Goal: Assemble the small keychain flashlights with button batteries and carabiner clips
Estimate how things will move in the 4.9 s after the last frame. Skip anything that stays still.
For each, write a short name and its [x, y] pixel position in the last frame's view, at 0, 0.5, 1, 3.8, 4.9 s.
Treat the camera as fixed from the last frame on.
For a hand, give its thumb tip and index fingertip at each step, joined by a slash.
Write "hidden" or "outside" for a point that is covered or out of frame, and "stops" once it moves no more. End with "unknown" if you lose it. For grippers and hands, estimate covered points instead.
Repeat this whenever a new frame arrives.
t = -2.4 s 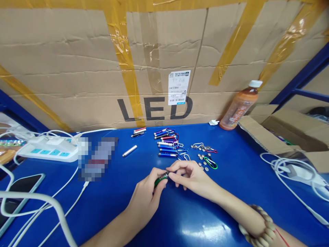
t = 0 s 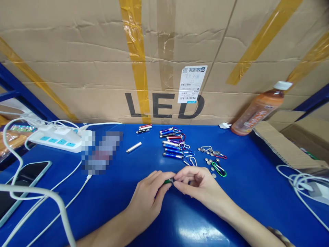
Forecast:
green flashlight body: [168, 181] [165, 181] [166, 184] [132, 224] [176, 176]
silver button battery: [173, 180] [171, 179] [174, 182] [160, 185] [182, 179]
left hand: [169, 182]/[179, 178] [169, 182]/[176, 181] [171, 185]/[176, 185] [133, 232]/[138, 230] [176, 174]/[178, 179]
right hand: [173, 183]/[171, 181] [182, 182]/[169, 180] [182, 182]/[173, 184] [158, 195]/[164, 185] [185, 181]/[183, 179]

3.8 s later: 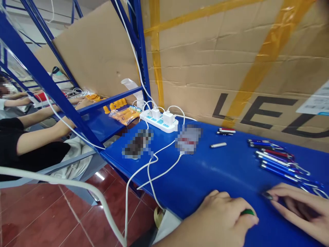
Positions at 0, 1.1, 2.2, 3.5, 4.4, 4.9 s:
green flashlight body: [247, 213] [303, 198] [315, 215] outside [317, 208] [318, 214]
silver button battery: [268, 196] [318, 206] outside outside outside outside
left hand: [254, 220]/[253, 223] [307, 195]/[302, 202] [318, 216]/[306, 217] outside [323, 210]/[323, 212] [320, 214]/[318, 217]
right hand: [273, 204]/[267, 198] [328, 213]/[321, 208] outside outside outside outside

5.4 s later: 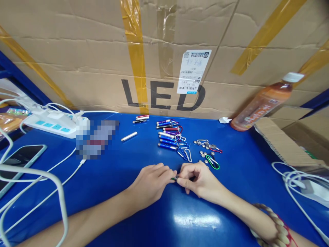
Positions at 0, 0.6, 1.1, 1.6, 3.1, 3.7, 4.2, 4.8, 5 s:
green flashlight body: [172, 179] [173, 178] [170, 171] [171, 177] [164, 175] [160, 172] stops
silver button battery: [176, 178] [176, 174] [175, 171] [176, 178] [171, 175] [161, 175] [163, 169] [167, 169] [168, 170]
left hand: [174, 177]/[172, 180] [175, 178]/[178, 176] [171, 171]/[175, 170] [171, 176]/[172, 178] [165, 177]/[170, 176] [160, 173]/[164, 176] [160, 169]/[167, 172] [164, 168]/[168, 176] [167, 174]/[170, 173]
right hand: [173, 182]/[184, 186] [172, 179]/[184, 186] [176, 175]/[174, 168] [175, 179]/[178, 184] [173, 179]/[168, 178] [162, 176]/[163, 184] [176, 173]/[160, 171] [176, 173]/[168, 169] [176, 172]/[168, 166]

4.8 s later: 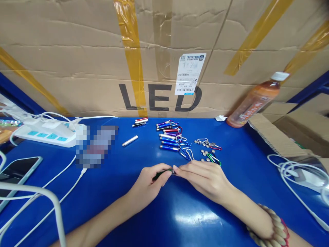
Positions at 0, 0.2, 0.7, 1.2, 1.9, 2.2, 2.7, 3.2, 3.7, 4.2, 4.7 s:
green flashlight body: [162, 174] [164, 174] [165, 177] [170, 181] [170, 182] [169, 184] [172, 180] [172, 177] [174, 182] [170, 177] [166, 176]
silver button battery: [173, 171] [174, 172] [177, 175] [178, 180] [179, 182] [178, 183] [178, 180] [177, 176] [177, 181] [176, 176] [176, 173]
left hand: [170, 171]/[174, 178] [173, 176]/[176, 174] [173, 175]/[175, 185] [174, 180]/[176, 187] [177, 182]/[177, 194] [177, 184]/[181, 192] [171, 180]/[178, 180] [169, 175]/[176, 174] [173, 180]/[181, 171] [171, 177]/[178, 174] [171, 175]/[176, 176]
right hand: [183, 175]/[175, 171] [183, 173]/[174, 168] [183, 178]/[175, 178] [180, 180]/[178, 187] [181, 179]/[180, 189] [180, 182]/[180, 191] [177, 177]/[177, 186] [175, 177]/[179, 182] [172, 184]/[179, 184] [174, 175]/[182, 180] [179, 175]/[174, 170]

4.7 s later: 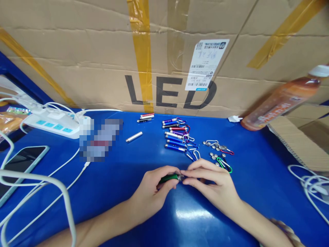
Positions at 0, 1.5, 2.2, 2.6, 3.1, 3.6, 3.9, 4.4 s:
green flashlight body: [170, 178] [177, 180] [179, 185] [179, 187] [180, 183] [177, 181] [176, 177] [178, 182]
silver button battery: [182, 178] [182, 182] [185, 187] [185, 189] [184, 184] [182, 180] [183, 178] [185, 183]
left hand: [176, 178]/[181, 180] [175, 180]/[185, 182] [177, 185]/[183, 190] [177, 187]/[185, 191] [175, 183]/[186, 184] [176, 181]/[189, 177] [176, 178]/[185, 175] [180, 182]/[190, 187]
right hand: [185, 181]/[180, 174] [186, 186]/[182, 187] [187, 187]/[186, 196] [182, 188]/[184, 199] [178, 186]/[195, 194] [178, 182]/[189, 188] [183, 176]/[183, 171] [186, 186]/[186, 192]

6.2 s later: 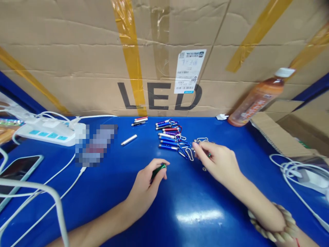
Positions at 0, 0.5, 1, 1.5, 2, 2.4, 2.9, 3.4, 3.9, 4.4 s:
green flashlight body: [159, 169] [160, 171] [161, 171] [162, 172] [164, 172] [169, 176] [166, 176] [166, 180] [169, 178] [161, 167]
silver button battery: hidden hidden [200, 145] [185, 162] [178, 165] [177, 173] [175, 175] [176, 181] [175, 177] [174, 167]
left hand: [165, 168]/[170, 166] [166, 167]/[170, 165] [166, 169]/[170, 167] [168, 171]/[173, 169] [169, 173]/[175, 168] [171, 176]/[176, 179] [169, 177]/[178, 175] [170, 181]/[173, 185] [170, 176]/[169, 184] [162, 166]/[167, 167]
right hand: [193, 145]/[199, 159] [200, 141]/[200, 137] [202, 146]/[197, 142] [180, 165]/[187, 165] [178, 165]/[174, 162] [176, 177]/[174, 170] [172, 181]/[176, 172] [179, 180]/[177, 189] [170, 180]/[182, 184] [177, 167]/[178, 168]

